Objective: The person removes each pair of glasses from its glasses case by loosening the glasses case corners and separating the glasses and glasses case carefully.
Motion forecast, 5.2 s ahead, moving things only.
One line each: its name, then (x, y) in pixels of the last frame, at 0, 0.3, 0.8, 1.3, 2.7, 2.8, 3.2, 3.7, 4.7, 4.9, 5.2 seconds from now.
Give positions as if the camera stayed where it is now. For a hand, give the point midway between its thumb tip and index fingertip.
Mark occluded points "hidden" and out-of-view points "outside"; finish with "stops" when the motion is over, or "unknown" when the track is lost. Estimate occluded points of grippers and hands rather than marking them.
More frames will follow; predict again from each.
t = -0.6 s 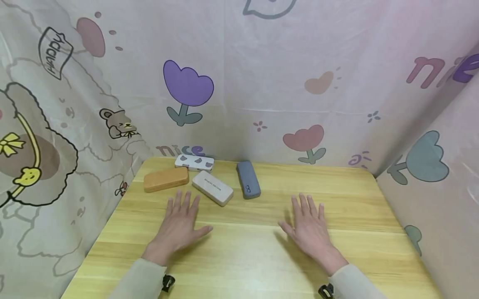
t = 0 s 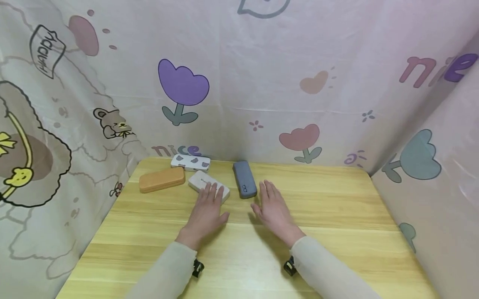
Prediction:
blue-gray glasses case: (245, 179) (245, 179) (245, 182) (256, 200) (252, 223) (252, 223) (254, 225) (262, 225) stops
left hand: (220, 201) (232, 199) (236, 197) (243, 202) (233, 226) (233, 226) (232, 226) (237, 228) stops
right hand: (253, 195) (240, 192) (241, 198) (256, 219) (259, 226) (258, 227) (261, 227) (269, 228) (267, 227) stops

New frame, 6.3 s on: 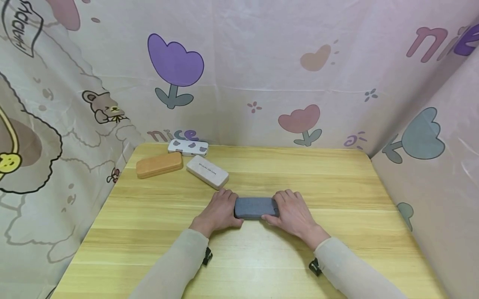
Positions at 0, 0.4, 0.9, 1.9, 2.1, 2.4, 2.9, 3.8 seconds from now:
right hand: (265, 210) (265, 210) (264, 206) (267, 192) (272, 191) (283, 200) (261, 207) (259, 205)

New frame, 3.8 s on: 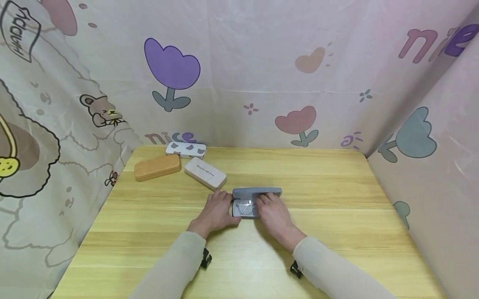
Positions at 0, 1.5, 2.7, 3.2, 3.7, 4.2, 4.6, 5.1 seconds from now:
thin wire-frame glasses: (254, 207) (273, 205) (331, 187) (345, 184) stops
right hand: (257, 206) (271, 205) (332, 189) (346, 187) (348, 185) (346, 184) (346, 183) (339, 181)

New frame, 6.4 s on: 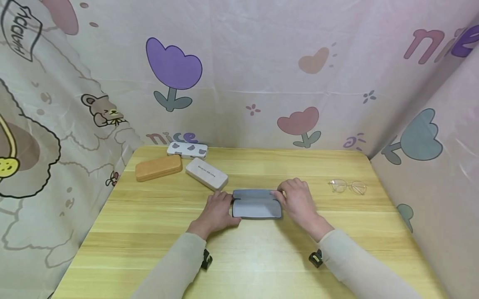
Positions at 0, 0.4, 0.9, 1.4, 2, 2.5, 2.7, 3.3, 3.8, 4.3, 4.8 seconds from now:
right hand: (271, 195) (272, 196) (272, 198) (272, 200) (271, 201) (272, 202) (272, 202) (272, 202) (271, 214) (269, 218) (264, 219)

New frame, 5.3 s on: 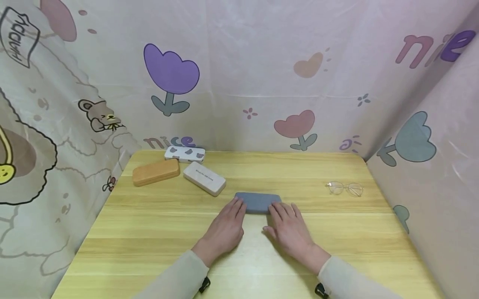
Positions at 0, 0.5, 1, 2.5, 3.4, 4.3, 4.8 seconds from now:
blue-gray glasses case: (257, 203) (270, 189) (277, 179) (288, 166) stops
beige glasses case with lettering: (204, 179) (204, 179) (204, 179) (204, 179) (205, 178) (213, 185) (218, 189)
left hand: (238, 215) (252, 200) (261, 189) (232, 178) (193, 183) (201, 196) (203, 200)
right hand: (263, 219) (274, 200) (282, 188) (285, 174) (286, 174) (266, 180) (241, 191)

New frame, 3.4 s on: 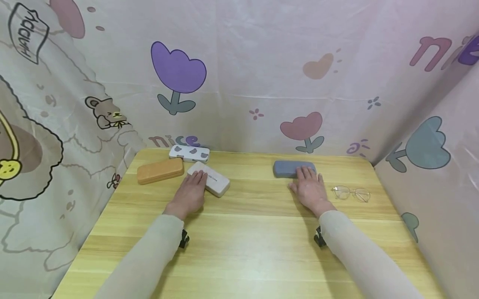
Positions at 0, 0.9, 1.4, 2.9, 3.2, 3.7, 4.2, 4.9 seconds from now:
beige glasses case with lettering: (209, 179) (217, 186) (222, 190) (238, 214) (237, 217) stops
left hand: (197, 183) (204, 197) (206, 201) (213, 221) stops
right hand: (291, 176) (271, 182) (246, 193) (247, 224) stops

